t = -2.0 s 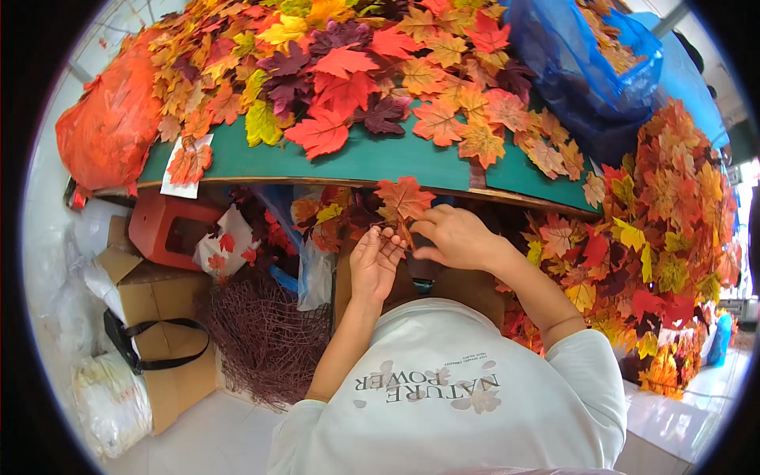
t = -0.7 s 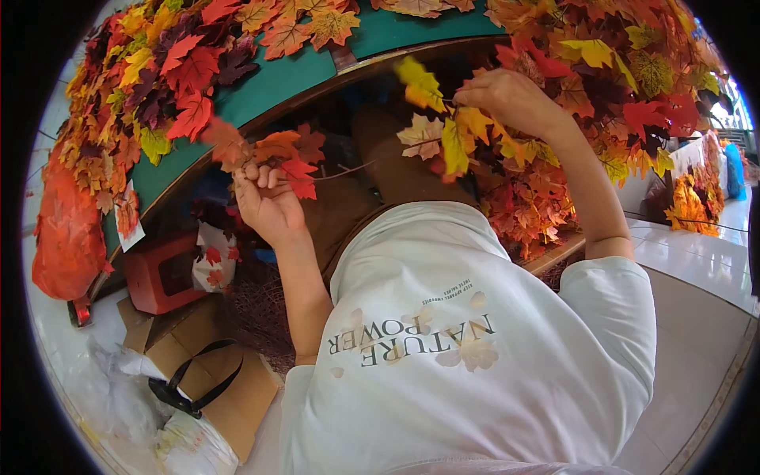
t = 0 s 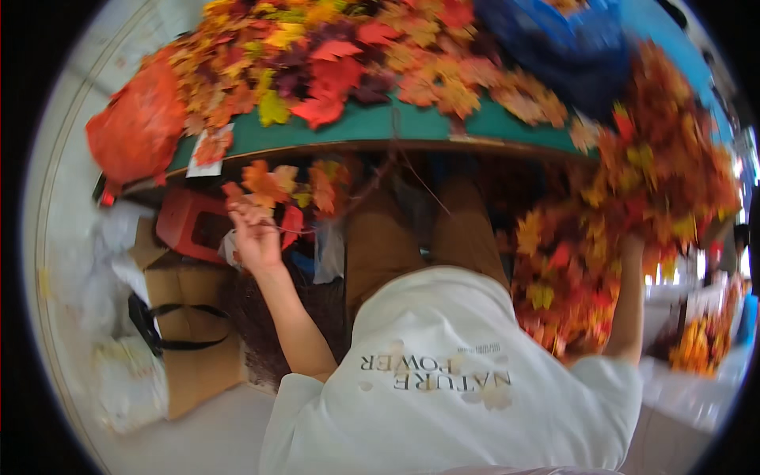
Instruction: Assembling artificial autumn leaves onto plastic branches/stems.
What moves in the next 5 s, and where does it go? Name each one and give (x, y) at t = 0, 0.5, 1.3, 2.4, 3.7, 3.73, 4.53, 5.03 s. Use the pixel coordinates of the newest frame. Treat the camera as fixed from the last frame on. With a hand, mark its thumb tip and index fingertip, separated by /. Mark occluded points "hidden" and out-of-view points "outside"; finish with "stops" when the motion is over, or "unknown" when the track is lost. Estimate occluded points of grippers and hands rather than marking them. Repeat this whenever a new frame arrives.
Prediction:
brown plastic branch with autumn leaves: (279, 208) (328, 193) (334, 202) (346, 202) (355, 185) (353, 182) stops
yellow two-leaf sprig: hidden (253, 43) (267, 53) (357, 20) (485, 56) (478, 70) (408, 160) (410, 163)
bunch of large yellow leaves: (285, 32) (285, 32) (275, 60) (357, 22) (408, 72) stops
left hand: (225, 222)/(229, 213) (321, 204)/(333, 189) (339, 221)/(341, 218) (373, 219)/(373, 212) (379, 190)/(377, 179) (380, 187)/(377, 175) (401, 187)/(393, 176) (403, 188)/(395, 177)
right hand: (619, 224)/(620, 229) (418, 124)/(403, 112) (283, 78)/(290, 59) (394, 30)/(388, 20) (450, 58)/(447, 54) (445, 81)/(442, 77) (409, 176)/(409, 167) (413, 178)/(413, 169)

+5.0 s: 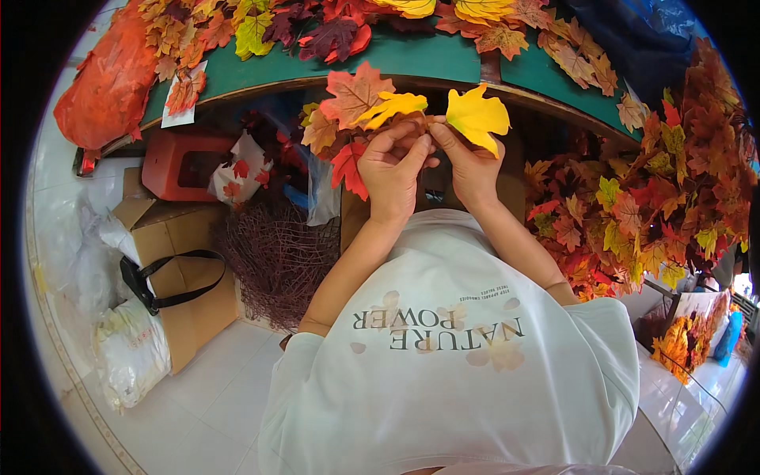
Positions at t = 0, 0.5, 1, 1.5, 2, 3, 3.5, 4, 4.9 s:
brown plastic branch with autumn leaves: (370, 122) (372, 124) (372, 124) (381, 115) (387, 130) (381, 148) (378, 143) (376, 143) (404, 124)
yellow two-leaf sprig: (439, 113) (434, 105) (434, 106) (444, 109) (391, 95) (335, 143) (341, 143) (339, 144) (386, 86)
orange two-leaf sprig: hidden hidden hidden hidden (569, 37) (569, 37) (531, 8) (545, 16) (465, 53)
left hand: (425, 140)/(417, 123) (429, 138)/(420, 122) (429, 138)/(421, 123) (431, 132)/(426, 120) (396, 131)/(397, 123) (372, 158)/(373, 152) (379, 159)/(380, 153) (379, 159)/(379, 153) (409, 138)/(410, 125)
right hand: (439, 129)/(441, 116) (444, 123)/(437, 119) (443, 126)/(437, 119) (441, 129)/(442, 118) (419, 160)/(420, 149) (600, 62)/(598, 45) (528, 7)/outside (576, 21)/(571, 21) (477, 74)/(462, 70)

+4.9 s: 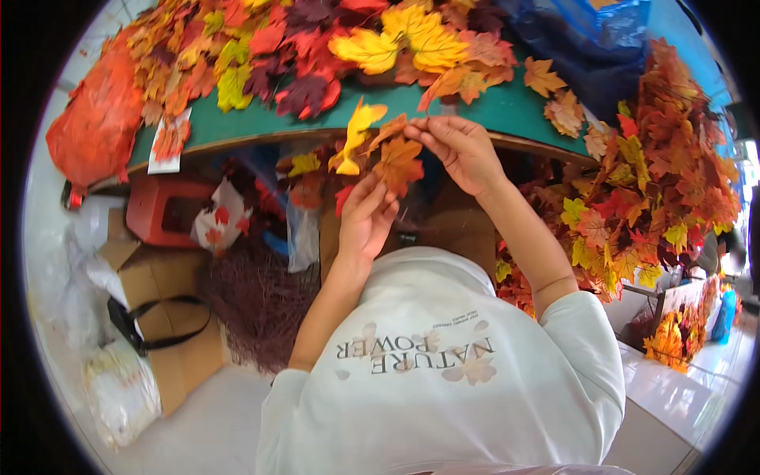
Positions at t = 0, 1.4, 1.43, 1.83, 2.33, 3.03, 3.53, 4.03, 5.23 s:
brown plastic branch with autumn leaves: (374, 172) (357, 168) (357, 168) (357, 170) (347, 175) (339, 192) (330, 188) (331, 186) (332, 174)
yellow two-leaf sprig: (356, 137) (348, 123) (348, 123) (337, 154) (266, 156) (293, 186) (281, 184) (282, 195) (279, 204)
bunch of large yellow leaves: (401, 42) (401, 42) (401, 42) (401, 42) (401, 42) (401, 42) (453, 30) (465, 44) (465, 44)
orange two-leaf sprig: (425, 104) (407, 157) (407, 157) (391, 158) (336, 142) (310, 164) (306, 160) (297, 162) (288, 156)
red and purple leaf sprig: (309, 95) (309, 95) (309, 95) (309, 95) (309, 95) (309, 95) (309, 95) (312, 91) (377, 150)
left hand: (379, 185)/(380, 172) (387, 179)/(380, 164) (387, 179)/(380, 164) (371, 171)/(371, 166) (353, 183)/(357, 174) (346, 201)/(349, 197) (344, 201)/(348, 197) (349, 201)/(351, 193) (373, 182)/(365, 164)
right hand: (437, 121)/(424, 119) (400, 167)/(400, 160) (400, 167)/(399, 160) (392, 177)/(391, 168) (404, 196)/(391, 180) (412, 48)/(382, 23) (462, 36)/(443, 11) (336, 61)/(320, 57) (388, 167)/(388, 162)

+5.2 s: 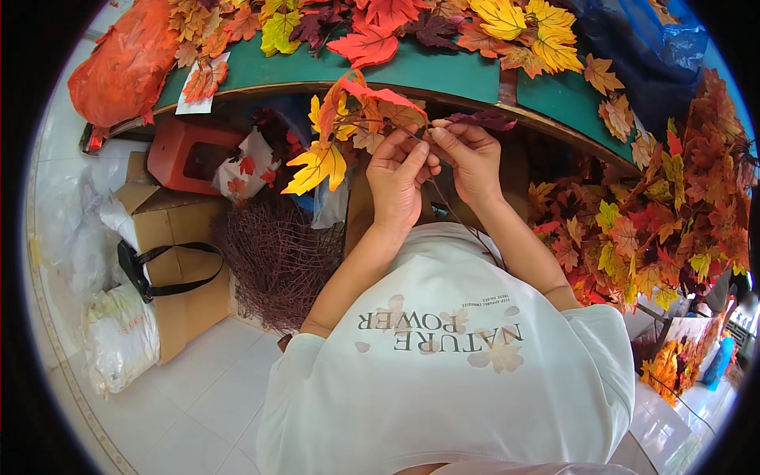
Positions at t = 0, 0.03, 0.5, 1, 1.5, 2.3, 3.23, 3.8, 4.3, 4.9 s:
brown plastic branch with autumn leaves: (380, 131) (380, 131) (379, 129) (380, 142) (382, 139) (381, 132) (367, 136) (356, 140) (371, 129) (378, 131)
yellow two-leaf sprig: (318, 154) (319, 154) (317, 152) (314, 152) (317, 154) (341, 139) hidden hidden hidden hidden
bunch of large yellow leaves: (528, 27) (528, 27) (528, 27) (528, 27) (528, 27) (528, 27) outside (503, 0) (511, 4) (511, 4)
orange two-leaf sprig: (336, 104) (336, 104) (337, 99) (346, 89) (339, 100) (325, 106) hidden hidden hidden hidden
red and purple leaf sprig: (430, 113) (430, 113) (430, 114) (427, 126) (423, 129) (361, 99) (368, 108) (327, 106) (317, 137) (324, 143)
orange and salmon leaf sprig: hidden hidden hidden hidden hidden hidden (514, 12) outside (460, 28) (414, 114)
left hand: (423, 144)/(416, 125) (423, 144)/(416, 125) (426, 144)/(418, 126) (421, 140)/(416, 126) (412, 144)/(409, 136) (383, 142)/(389, 124) (356, 155)/(361, 145) (353, 154)/(357, 146) (385, 139)/(379, 128) (408, 141)/(400, 128)
right hand: (440, 132)/(441, 127) (440, 131)/(442, 127) (441, 131)/(441, 123) (435, 137)/(435, 131) (425, 145)/(421, 133) (489, 72)/(487, 61) (524, 13)/(520, 7) outside (463, 41)/(462, 41) (416, 129)/(417, 126)

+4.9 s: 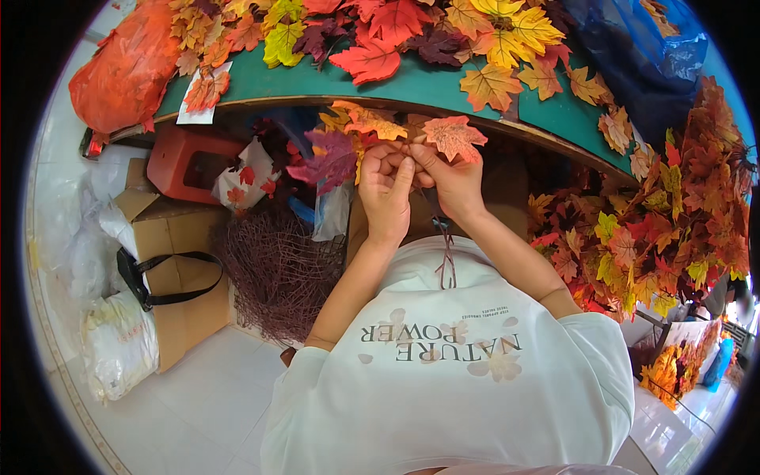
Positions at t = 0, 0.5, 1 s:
brown plastic branch with autumn leaves: (380, 148) (370, 159) (390, 159)
orange and salmon leaf sprig: (416, 131) (396, 143) (371, 139)
left hand: (410, 158)/(402, 145) (381, 158)/(374, 152) (387, 174)/(384, 168)
right hand: (418, 146)/(418, 142) (405, 173)/(405, 154) (417, 198)/(415, 180)

